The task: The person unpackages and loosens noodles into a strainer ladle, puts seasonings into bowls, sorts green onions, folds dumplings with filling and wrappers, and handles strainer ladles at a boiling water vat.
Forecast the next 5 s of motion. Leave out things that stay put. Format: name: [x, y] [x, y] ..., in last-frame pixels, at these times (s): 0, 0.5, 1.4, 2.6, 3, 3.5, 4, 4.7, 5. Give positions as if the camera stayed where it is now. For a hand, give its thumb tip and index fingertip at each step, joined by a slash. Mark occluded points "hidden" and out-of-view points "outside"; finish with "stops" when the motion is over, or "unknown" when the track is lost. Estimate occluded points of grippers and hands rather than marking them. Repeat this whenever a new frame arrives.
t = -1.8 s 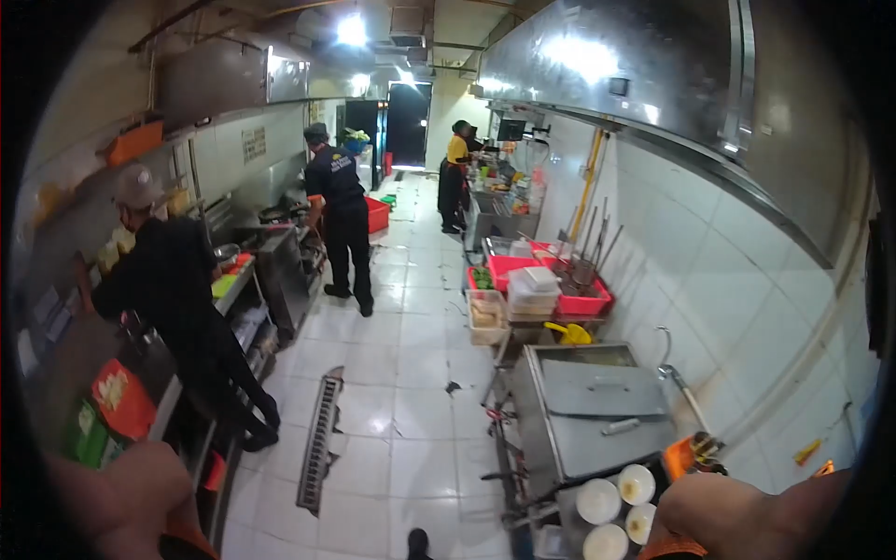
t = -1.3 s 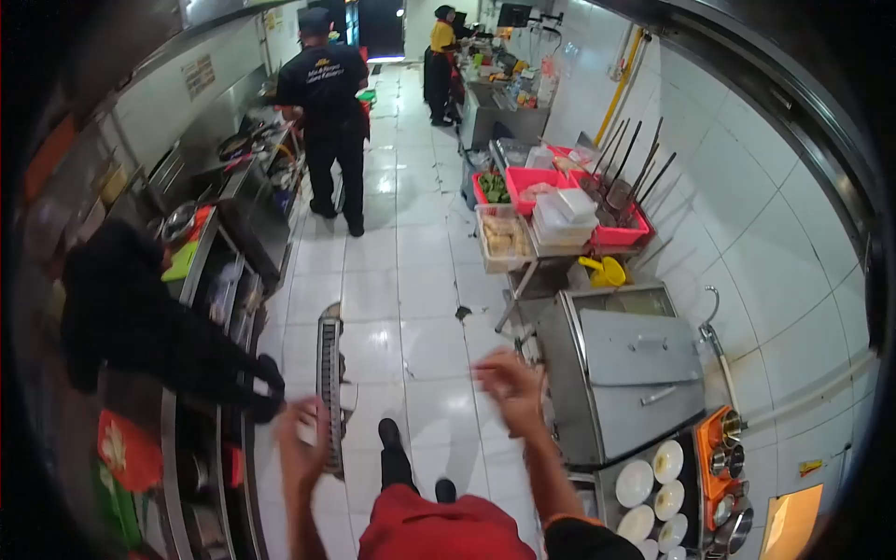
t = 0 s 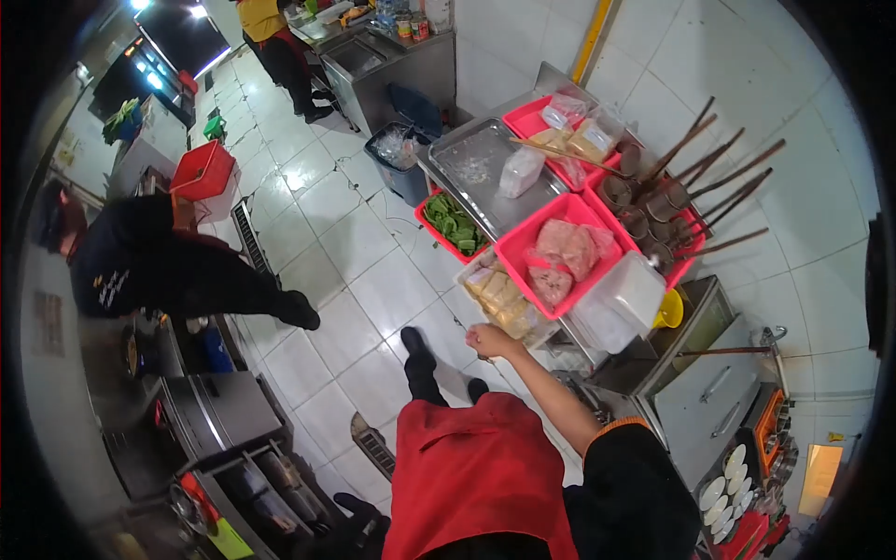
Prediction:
clear plastic bag of yellow noodles: [552, 141] [552, 141] [538, 108] [508, 84] [555, 115] stops
left hand: [406, 472]/[406, 472] [307, 264]/[311, 266] [434, 119]/[440, 116] [502, 56]/[517, 70] [533, 113]/[535, 103] [487, 150]/[494, 146] [491, 128]/[496, 125] [477, 152]/[488, 149] [479, 157]/[486, 152]
right hand: [469, 342]/[470, 342] [443, 196]/[438, 193] [535, 95]/[536, 100] [482, 173]/[487, 196] [477, 161]/[482, 168] [475, 176]/[491, 183] [476, 177]/[485, 176] [478, 161]/[488, 158] [479, 164]/[487, 162]

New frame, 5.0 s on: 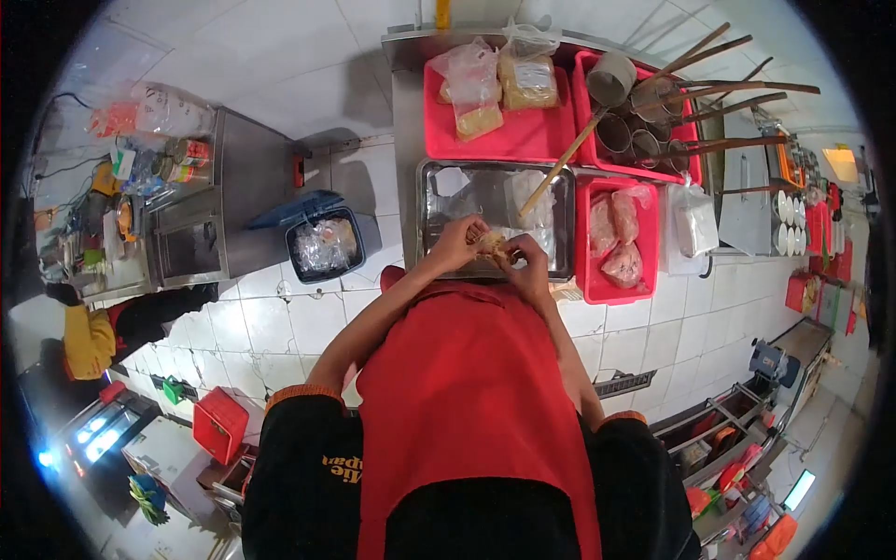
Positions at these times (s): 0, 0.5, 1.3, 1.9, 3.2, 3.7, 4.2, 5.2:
portion of yellow noodles: [491, 244] [502, 250] [507, 241] [503, 237] [504, 244] [507, 249] [527, 254] [605, 133]
left hand: [489, 247]/[484, 231] [492, 249]/[489, 244] [496, 244]/[499, 238] [495, 240]/[490, 230] [492, 251]/[499, 233] [485, 254]/[499, 229] [506, 260]/[512, 245] [462, 259]/[463, 229]
right hand: [503, 257]/[508, 249] [513, 260]/[519, 246] [514, 259]/[521, 249] [515, 252]/[519, 242] [513, 255]/[520, 243] [525, 260]/[535, 242] [515, 262]/[526, 245] [644, 132]/[641, 129]

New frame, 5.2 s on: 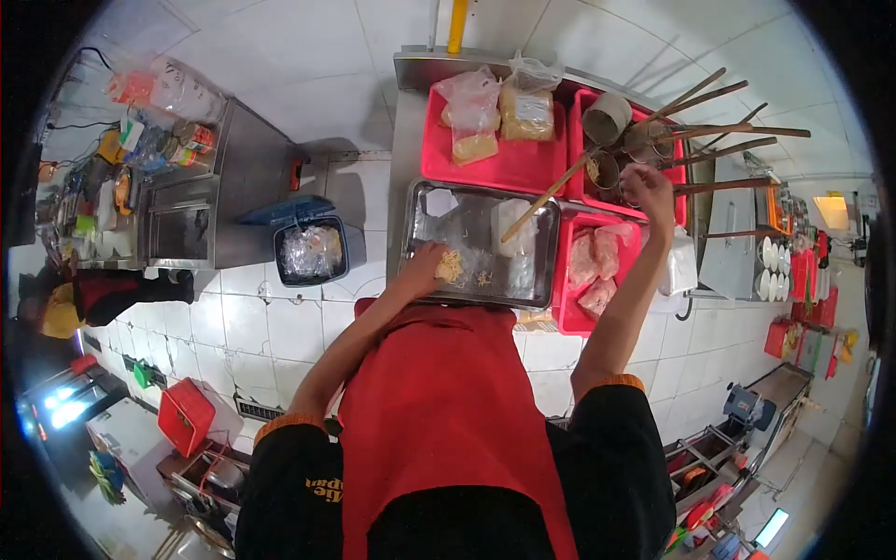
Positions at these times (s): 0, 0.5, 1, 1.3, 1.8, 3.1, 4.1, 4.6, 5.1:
portion of yellow noodles: [448, 266] [459, 265] [449, 259] [450, 258] [452, 258] [454, 264] [450, 270] [461, 276] [470, 276]
left hand: [442, 279]/[446, 249] [454, 275]/[455, 258] [455, 274]/[453, 251] [445, 264]/[447, 252] [449, 260]/[447, 250] [443, 259]/[446, 250] [425, 277]/[438, 246] [431, 280]/[449, 250] [459, 278]/[468, 267]
right hand: [630, 170]/[628, 167] [483, 276]/[485, 265] [463, 266]/[467, 257] [462, 270]/[465, 260] [466, 275]/[470, 266] [462, 275]/[466, 257] [470, 284]/[469, 255] [474, 288]/[475, 254] [462, 284]/[473, 270]

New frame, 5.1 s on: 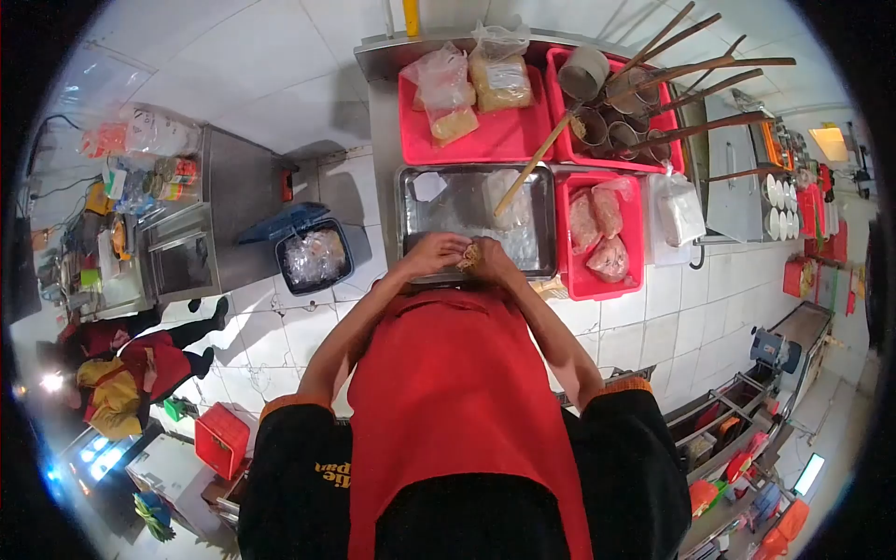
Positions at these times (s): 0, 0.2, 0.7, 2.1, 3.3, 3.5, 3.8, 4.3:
portion of yellow noodles: [470, 255] [504, 255] [666, 161] [612, 142] stops
white plastic-wrapped packet: [680, 214] [680, 214] [680, 214] [680, 214] [676, 201] [680, 203] [648, 227] [534, 234]
left hand: [459, 259]/[467, 246] [419, 253]/[423, 242] [381, 240]/[382, 235] [399, 258]/[401, 255] [467, 268]/[467, 261] [478, 284]/[475, 279] [480, 312]/[477, 304] [558, 256]/[533, 238]
right hand: [464, 264]/[472, 249] [500, 262]/[505, 252] [656, 164]/[657, 157] [595, 212]/[602, 214] [667, 225]/[702, 195] [668, 223]/[704, 201] [650, 247]/[662, 212] [575, 285]/[592, 233]

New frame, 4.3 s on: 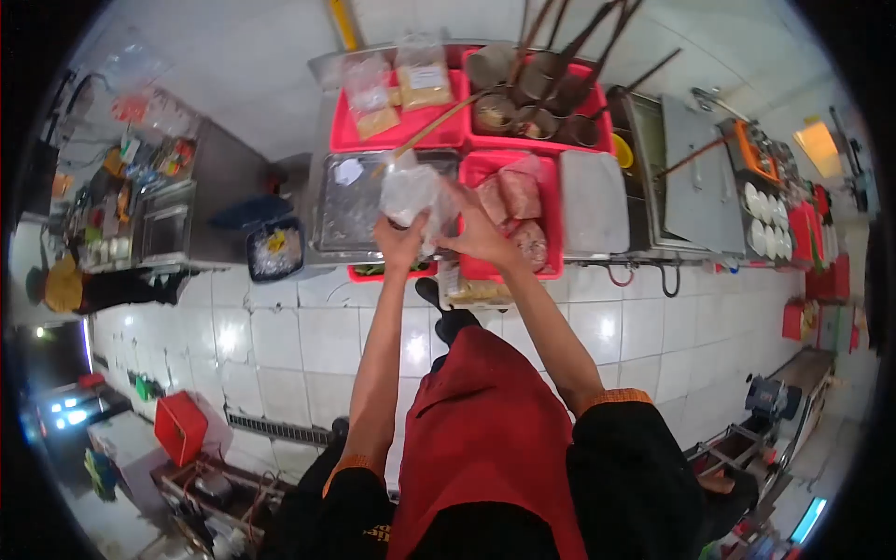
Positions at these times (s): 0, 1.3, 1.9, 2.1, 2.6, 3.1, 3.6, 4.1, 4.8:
translucent plastic container lid: [594, 203] [603, 198] [608, 213] [617, 199] [568, 202] [553, 196] [572, 197] stops
white paper cover sheet: hidden hidden hidden hidden [606, 187] [609, 184] [520, 206] [538, 196] [538, 196]
left hand: [430, 214]/[407, 198] [580, 219]/[566, 209] [563, 227]/[559, 225] [579, 216]/[570, 206] [525, 213]/[519, 208] [556, 224]/[543, 205] [497, 233]/[471, 210] [557, 247]/[550, 225] [558, 255]/[554, 240]
right hand: [438, 237]/[450, 179] [613, 217]/[619, 218] [625, 227]/[632, 234] [631, 214]/[626, 217] [595, 224]/[587, 212] [604, 212]/[599, 202] [605, 194]/[604, 181] [591, 221]/[593, 198] [586, 227]/[586, 212]

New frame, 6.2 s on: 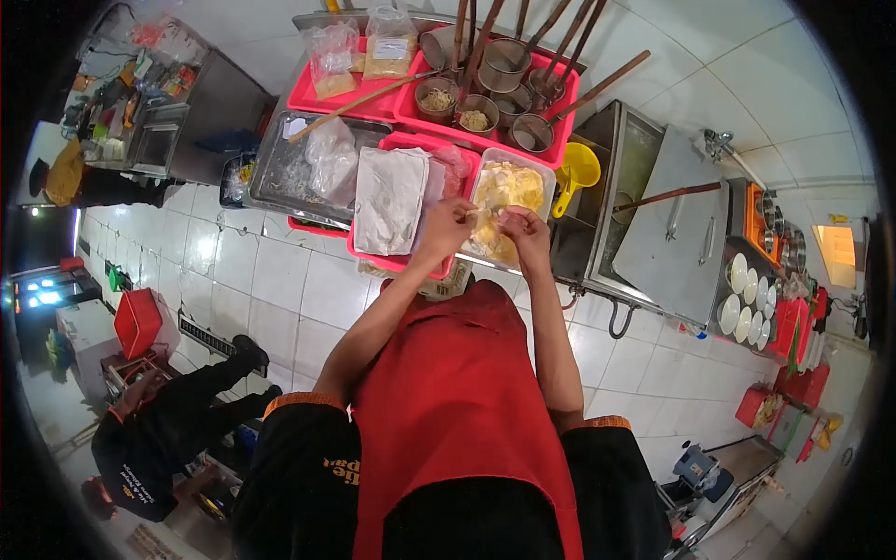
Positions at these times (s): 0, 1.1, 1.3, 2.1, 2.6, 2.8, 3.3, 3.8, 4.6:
yellow wonton dumpling: [480, 216] [473, 186] [467, 171] [450, 188] [439, 203] [445, 213] [434, 215] [430, 218] hidden
yellow wonton dumpling: hidden [493, 227] [499, 235] [487, 195] [468, 201] [470, 200] [469, 216] [466, 217] [473, 113]
left hand: [476, 217]/[473, 209] [467, 171]/[463, 160] [464, 162]/[461, 150] [437, 187]/[436, 173] [424, 190]/[432, 178] [445, 210]/[441, 192] [459, 227]/[446, 196] [449, 233]/[445, 204] [455, 81]/[421, 51]
right hand: [504, 220]/[508, 208] [506, 242]/[505, 230] [509, 246]/[507, 233] [529, 200]/[524, 195] [465, 222]/[471, 195] [471, 222]/[471, 201] [474, 221]/[473, 213] [468, 223]/[469, 210] [513, 162]/[515, 150]

